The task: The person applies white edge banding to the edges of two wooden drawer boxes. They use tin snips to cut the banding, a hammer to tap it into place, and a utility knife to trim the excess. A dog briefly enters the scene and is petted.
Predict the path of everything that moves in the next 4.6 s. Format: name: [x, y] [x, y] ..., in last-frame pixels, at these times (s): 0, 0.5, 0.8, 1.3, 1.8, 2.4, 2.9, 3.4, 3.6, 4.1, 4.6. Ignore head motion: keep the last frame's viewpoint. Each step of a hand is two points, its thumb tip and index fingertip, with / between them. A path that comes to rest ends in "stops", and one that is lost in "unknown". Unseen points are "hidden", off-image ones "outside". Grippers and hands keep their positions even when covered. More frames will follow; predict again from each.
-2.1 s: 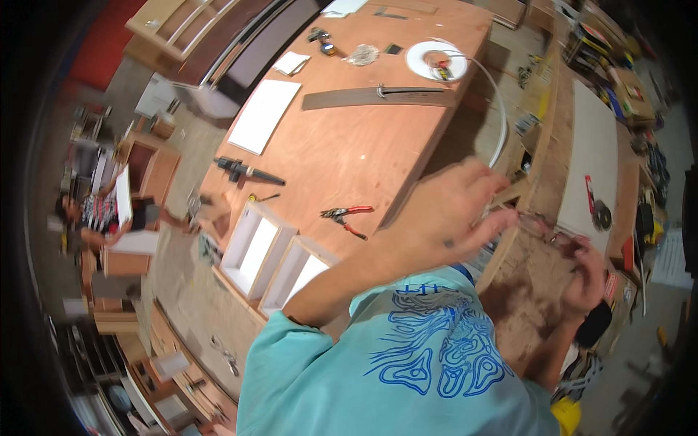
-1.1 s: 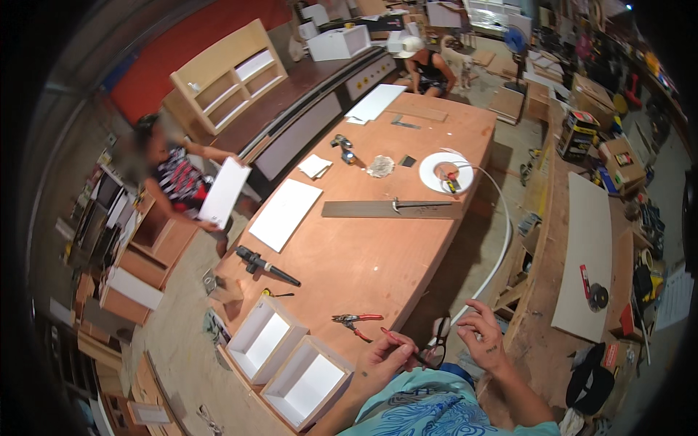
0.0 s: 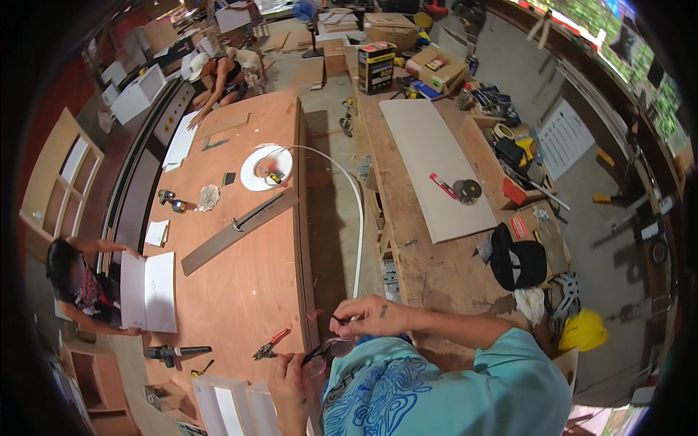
red and black eyeglasses: [326, 352] [350, 349] [370, 395] hidden hidden hidden hidden hidden hidden hidden hidden
white edge banding strip: [361, 245] [361, 245] [361, 245] [361, 245] [361, 245] [361, 245] [361, 245] [361, 245] [353, 318] [333, 374] [195, 369]
left hand: [306, 366]/[301, 358] [284, 368]/[273, 357] outside/[237, 432] unknown
right hand: [340, 335]/[336, 332] [392, 327]/[389, 306] [471, 385]/[472, 357] [467, 370]/[437, 326] [399, 408]/[337, 368] [359, 372]/[356, 352] [367, 423]/[375, 403] [373, 424]/[383, 411] [373, 425]/[383, 412] [350, 388]/[357, 368] [227, 375]/[215, 360]

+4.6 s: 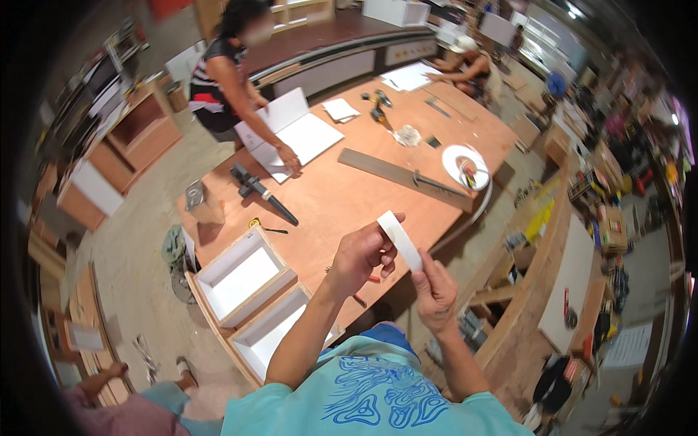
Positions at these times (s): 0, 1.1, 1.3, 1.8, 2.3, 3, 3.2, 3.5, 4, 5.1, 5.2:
white edge banding strip: [401, 242] [371, 238] [374, 247] [328, 305] [303, 363] [295, 372] [298, 370] [308, 364] [308, 366] [310, 363] [315, 361]
left hand: [375, 234]/[399, 220] [367, 242]/[336, 217] [371, 255]/[341, 232] [290, 323]/[287, 319] [284, 378]/[285, 380] [277, 385]/[283, 385] [276, 384]/[282, 386] [275, 387]/[280, 388] [276, 390]/[280, 391] [297, 383]/[291, 377] [297, 386]/[292, 379]
right hand: [412, 273]/[418, 253] [391, 253]/[385, 255] [389, 260]/[384, 258] [368, 290]/[370, 292] [317, 349]/[323, 344] [309, 359]/[316, 355] [315, 355]/[321, 350] [341, 335]/[349, 330] [344, 338]/[338, 333] [308, 376]/[295, 370] [307, 377]/[294, 371]

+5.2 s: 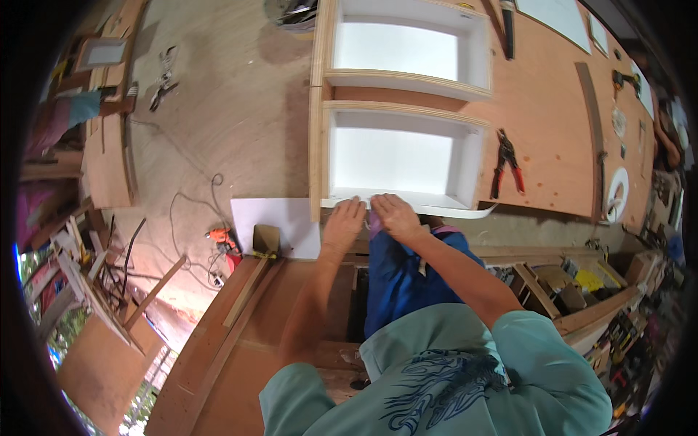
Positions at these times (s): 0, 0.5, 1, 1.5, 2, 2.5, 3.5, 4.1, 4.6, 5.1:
left hand: [358, 216]/[360, 204] [347, 211]/[347, 208] [346, 210]/[346, 205] [347, 209]/[346, 203] [347, 208]/[346, 204] [346, 208]/[346, 204] [445, 220]/[449, 209] [441, 220]/[451, 206] [456, 212]/[451, 207] [445, 218]/[448, 206]
right hand: [381, 217]/[374, 198] [438, 217]/[433, 203] [461, 216]/[472, 205] [461, 212]/[465, 213] [460, 212]/[463, 212] [460, 211]/[462, 211] [458, 209]/[460, 208] [468, 214]/[465, 209] stops

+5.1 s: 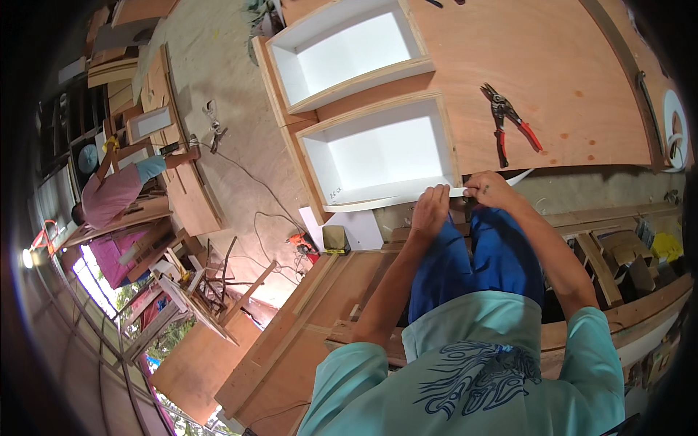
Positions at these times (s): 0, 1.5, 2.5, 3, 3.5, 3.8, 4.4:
white edge banding strip: [393, 201] [390, 199] [399, 195] [397, 194] [405, 188] stops
left hand: [444, 201]/[445, 187] [406, 204]/[405, 188] [347, 210]/[344, 197] [362, 208]/[347, 194] [370, 201]/[357, 190] [366, 209]/[358, 199] [370, 209]/[362, 196]
right hand: [466, 193]/[468, 189] [458, 188]/[471, 185] [464, 187]/[475, 183] [469, 182]/[479, 179] [481, 178]/[486, 174] stops

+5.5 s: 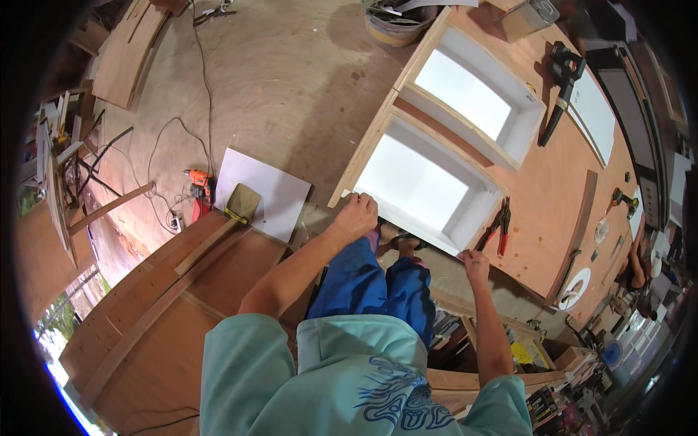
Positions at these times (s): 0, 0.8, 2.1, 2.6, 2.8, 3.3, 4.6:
left hand: [367, 214]/[367, 204] [360, 208]/[363, 201] [351, 202]/[358, 193] [346, 199]/[355, 190] [344, 199]/[353, 191] [344, 198]/[353, 190] [444, 240]/[438, 231]
right hand: [461, 255]/[465, 255] [391, 225]/[389, 217] [450, 260]/[456, 250] [396, 224]/[411, 235] [390, 212]/[399, 221] [448, 242]/[443, 246] [443, 242]/[436, 242]

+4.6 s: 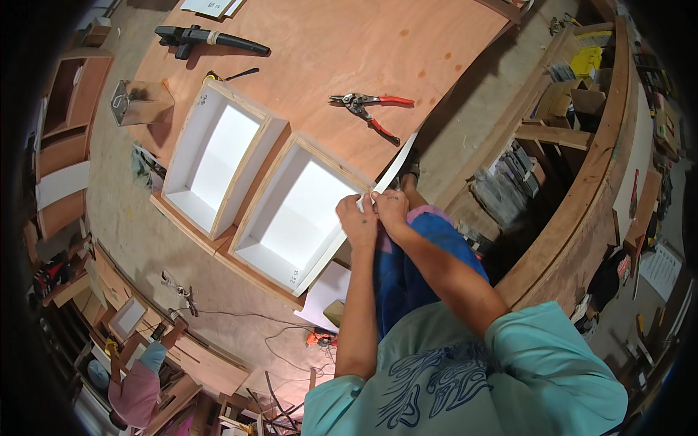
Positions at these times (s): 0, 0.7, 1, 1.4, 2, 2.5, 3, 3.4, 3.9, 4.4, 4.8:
red-handled tin snips: [365, 109] [365, 109] [365, 106] [366, 94] [428, 221] [425, 220] [420, 219] [410, 216] [419, 219] stops
left hand: [364, 200]/[356, 201] [368, 202]/[363, 202] [368, 204]/[355, 199] [372, 202]/[362, 199] [375, 195]/[370, 192] stops
right hand: [375, 192]/[376, 198] [388, 180]/[396, 180] [375, 144]/[379, 99] [385, 113]/[379, 88] [451, 243]/[434, 218] [446, 239]/[435, 231] [440, 238]/[428, 230] [431, 245]/[422, 214] [438, 237]/[434, 233] [438, 238]/[430, 234] [436, 239]/[424, 230]

